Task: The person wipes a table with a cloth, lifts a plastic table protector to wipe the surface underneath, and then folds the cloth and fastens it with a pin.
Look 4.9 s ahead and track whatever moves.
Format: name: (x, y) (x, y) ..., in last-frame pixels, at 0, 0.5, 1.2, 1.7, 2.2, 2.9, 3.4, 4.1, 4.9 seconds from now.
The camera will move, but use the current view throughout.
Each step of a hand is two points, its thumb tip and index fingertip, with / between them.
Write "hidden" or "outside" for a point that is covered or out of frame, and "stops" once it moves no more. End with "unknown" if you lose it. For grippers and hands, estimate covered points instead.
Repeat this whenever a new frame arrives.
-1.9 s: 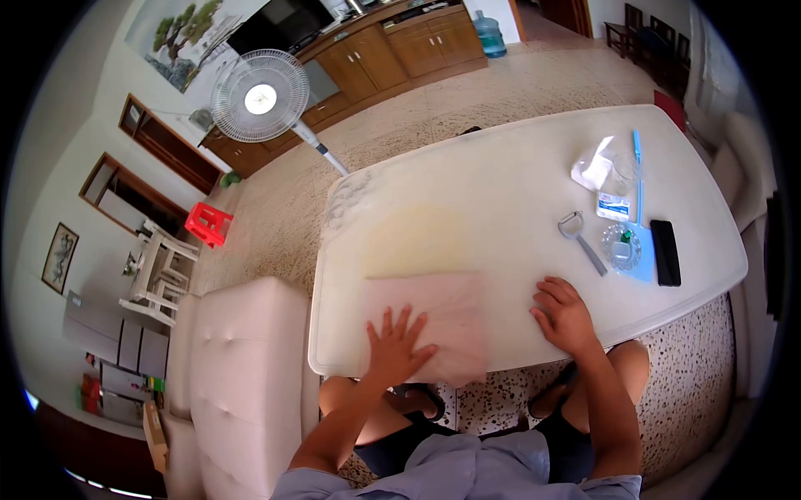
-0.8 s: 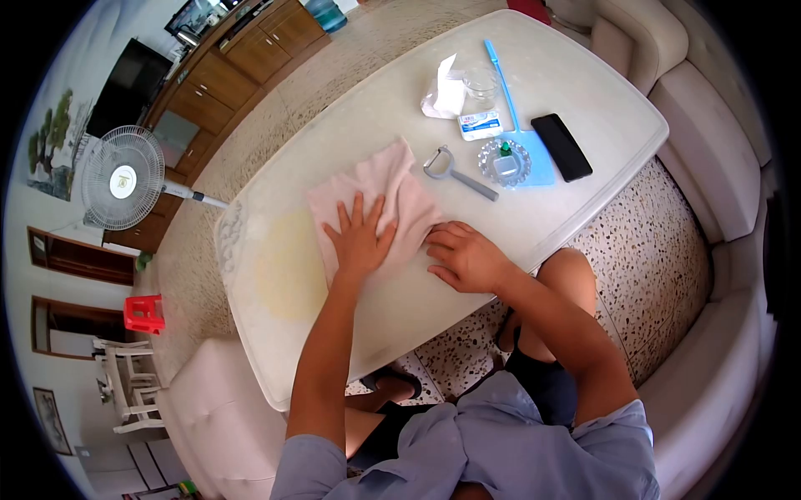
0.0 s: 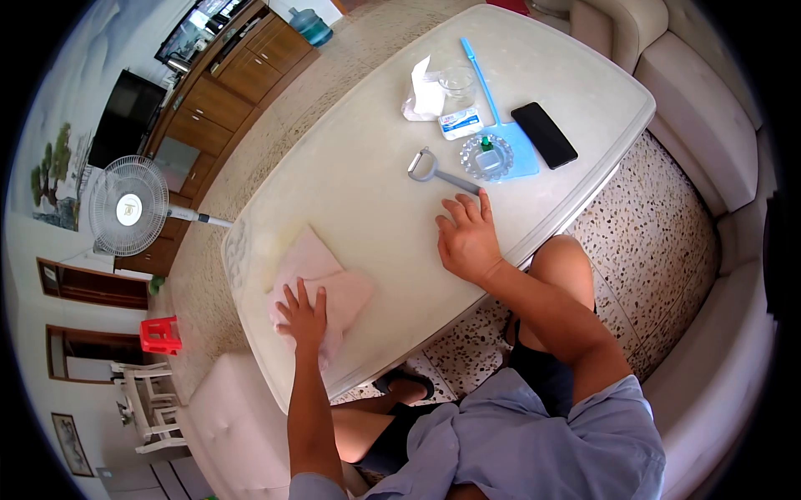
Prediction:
pink cloth: (319, 290) (378, 178) (400, 198) (359, 317) (328, 292) (390, 307) (375, 318) (437, 279) (278, 321)
gray peeler: (444, 176) (444, 176) (444, 176) (463, 201) (457, 182) (454, 182) (428, 156) stops
left hand: (324, 291)/(298, 281) (393, 167)/(375, 153) (407, 223)/(412, 199) (369, 341)/(347, 317) (324, 287)/(302, 275) (406, 329)/(383, 296) (369, 325)/(348, 299) (463, 301)/(449, 265) (268, 310)/(255, 309)
right hand: (447, 233)/(443, 220) (439, 248)/(438, 245) (438, 249)/(436, 243) (438, 248)/(434, 244) (407, 225)/(402, 219) (486, 208)/(483, 202) (449, 191)/(444, 188) (481, 175)/(483, 172) (429, 256)/(426, 254)

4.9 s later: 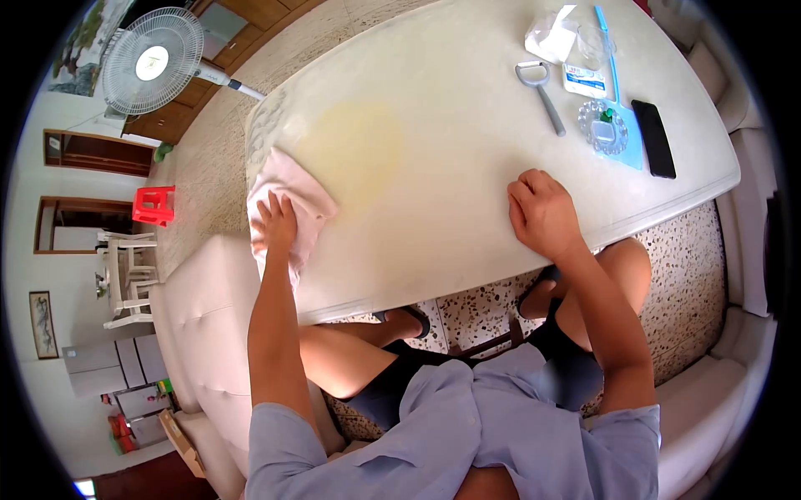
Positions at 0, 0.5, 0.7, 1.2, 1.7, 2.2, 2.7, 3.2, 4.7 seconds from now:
pink cloth: (293, 212) (426, 116) (432, 175) (326, 228) (293, 116) (409, 95) (415, 237) (331, 155) (418, 246)
left hand: (286, 197)/(270, 193) (442, 113)/(425, 89) (439, 197)/(434, 161) (318, 219)/(299, 200) (288, 111)/(271, 111) (421, 101)/(416, 76) (419, 273)/(420, 236) (324, 148)/(305, 140) (450, 284)/(445, 256)

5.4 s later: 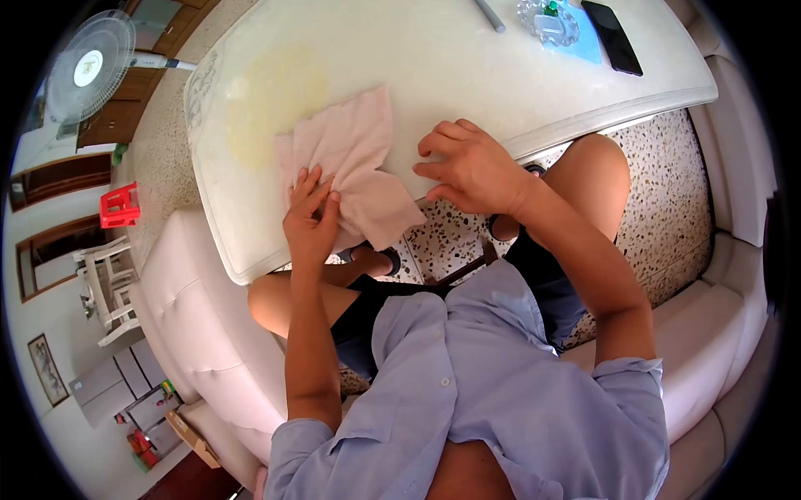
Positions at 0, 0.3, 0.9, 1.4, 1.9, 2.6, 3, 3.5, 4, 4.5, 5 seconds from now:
pink cloth: (350, 169) (341, 175) (356, 166) (358, 159) (358, 158) (370, 164) (360, 157) (371, 163) (364, 160) (331, 199) (337, 182)
left hand: (334, 194)/(332, 179) (316, 205)/(320, 196) (382, 203)/(377, 193) (391, 190)/(383, 172) (401, 188)/(392, 179) (384, 189)/(381, 178) (405, 192)/(397, 179) (384, 172)/(378, 166) (393, 189)/(390, 176) (324, 218)/(320, 203) (369, 212)/(362, 191)
right hand: (437, 200)/(427, 174) (426, 181)/(432, 174) (423, 171)/(430, 168) (422, 172)/(431, 169) (425, 176)/(433, 172) (424, 177)/(435, 175) (424, 179)/(430, 177) (429, 179)/(436, 178) (429, 187)/(434, 186) (437, 195)/(438, 192) (424, 183)/(426, 180)

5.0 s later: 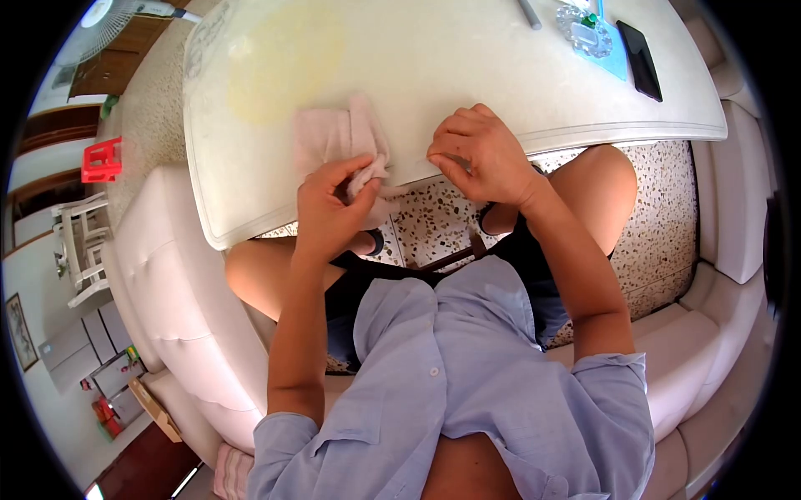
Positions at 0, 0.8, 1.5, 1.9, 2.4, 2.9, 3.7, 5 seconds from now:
pink cloth: (343, 147) (365, 142) (378, 164) (370, 161) (366, 159) (381, 143) (370, 142) (328, 213)
left hand: (372, 184)/(368, 161) (417, 167)/(409, 155) (367, 146)/(364, 139) (364, 171)/(357, 154) (363, 172)/(349, 149) (400, 164)/(395, 147) (412, 173)/(408, 161) (266, 201)/(286, 176)
right hand: (440, 161)/(442, 158) (439, 155)/(445, 156) (445, 161)/(449, 161) (447, 171)/(445, 168) (453, 182)/(436, 174) (442, 174)/(440, 170) (438, 159)/(437, 157) (386, 286)/(375, 274)

